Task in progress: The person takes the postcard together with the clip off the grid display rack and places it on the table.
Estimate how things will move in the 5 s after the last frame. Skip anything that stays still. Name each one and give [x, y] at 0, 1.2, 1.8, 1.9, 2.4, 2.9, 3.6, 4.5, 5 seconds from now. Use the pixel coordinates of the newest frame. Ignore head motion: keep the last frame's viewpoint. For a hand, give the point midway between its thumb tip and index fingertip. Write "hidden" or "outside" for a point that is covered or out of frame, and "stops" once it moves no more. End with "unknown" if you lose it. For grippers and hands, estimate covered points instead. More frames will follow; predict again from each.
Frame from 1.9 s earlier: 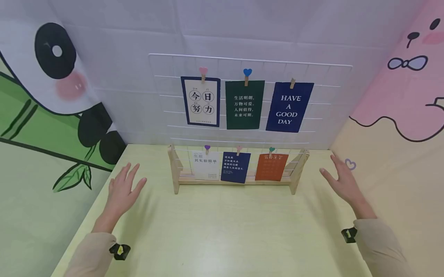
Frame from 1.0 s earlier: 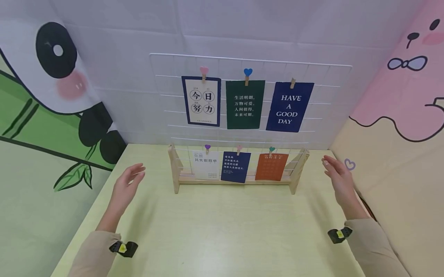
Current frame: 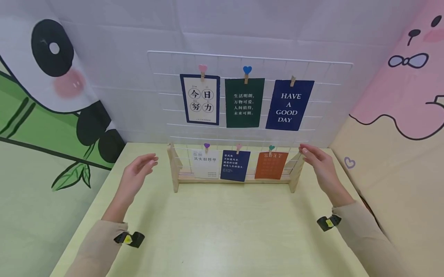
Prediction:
left hand: [149, 158] [157, 143] [161, 135] [162, 134] [166, 129] [169, 126] [172, 118] [177, 113] [180, 111]
right hand: [295, 147] [274, 134] [263, 124] [262, 122] [252, 114] [242, 108] [229, 95] [208, 73] [199, 65]

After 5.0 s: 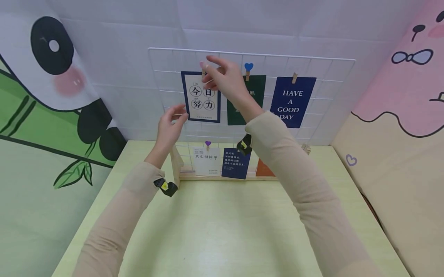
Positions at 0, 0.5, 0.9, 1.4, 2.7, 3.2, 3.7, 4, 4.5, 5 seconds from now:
white postcard with navy border: [202, 97] [202, 97] [202, 98] [200, 98] [198, 109] [198, 116] [197, 122] [197, 125] [197, 132] [196, 138]
wooden clip with pink heart: [203, 68] [204, 69] [204, 69] [202, 70] [206, 80] [211, 91] [215, 102] [219, 107] [222, 116] [224, 123]
left hand: [180, 109] [181, 111] [181, 112] [181, 113] [179, 123] [179, 129] [178, 135] [179, 139] [178, 146] [178, 151]
right hand: [200, 62] [196, 62] [196, 62] [194, 63] [198, 74] [204, 85] [208, 96] [211, 101] [215, 110] [217, 118]

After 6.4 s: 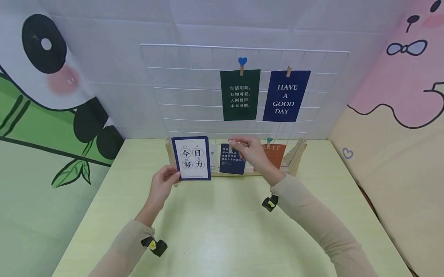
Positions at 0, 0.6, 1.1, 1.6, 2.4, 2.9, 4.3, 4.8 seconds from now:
white postcard with navy border: [192, 158] [193, 166] [193, 173] [189, 179] [181, 185] [178, 189] [155, 195] [148, 197]
wooden clip with pink heart: [231, 146] [235, 153] [237, 160] [243, 168] [259, 174] [271, 180] [307, 191] [319, 193]
left hand: [174, 170] [176, 178] [175, 183] [171, 189] [164, 196] [160, 200] [137, 206] [131, 208]
right hand: [224, 141] [228, 148] [230, 156] [235, 163] [251, 169] [263, 176] [298, 185] [309, 186]

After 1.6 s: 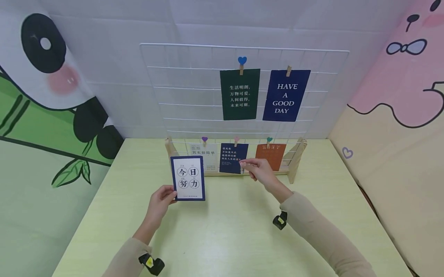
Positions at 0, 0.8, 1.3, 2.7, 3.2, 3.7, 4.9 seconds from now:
white postcard with navy border: [189, 178] [181, 185] [178, 189] [155, 194] [148, 196] [141, 197] [130, 199]
wooden clip with pink heart: [243, 168] [259, 174] [271, 180] [306, 190] [319, 193] [329, 194] [334, 196]
left hand: [171, 189] [164, 196] [160, 200] [137, 206] [131, 208] [122, 210] [110, 212]
right hand: [235, 163] [251, 169] [263, 175] [298, 184] [309, 186] [319, 188] [325, 192]

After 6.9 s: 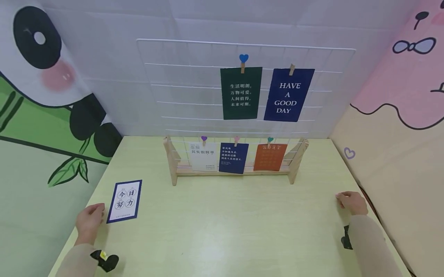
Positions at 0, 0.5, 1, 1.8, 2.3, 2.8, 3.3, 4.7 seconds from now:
left hand: [97, 203] [106, 187] [114, 179] [128, 171] [138, 169] [148, 171] [158, 169] [187, 162]
right hand: [332, 196] [333, 192] [330, 182] [312, 169] [299, 166] [288, 166] [279, 163] [257, 151]

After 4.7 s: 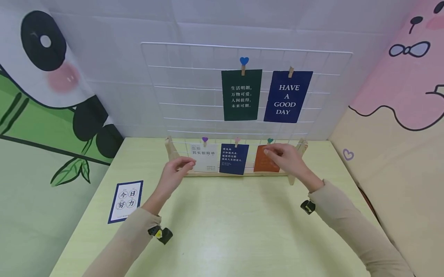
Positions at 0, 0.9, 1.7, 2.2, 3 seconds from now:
left hand: [189, 162] [202, 145] [205, 130] [208, 123] [217, 116]
right hand: [257, 151] [256, 132] [257, 104] [253, 85] [242, 63]

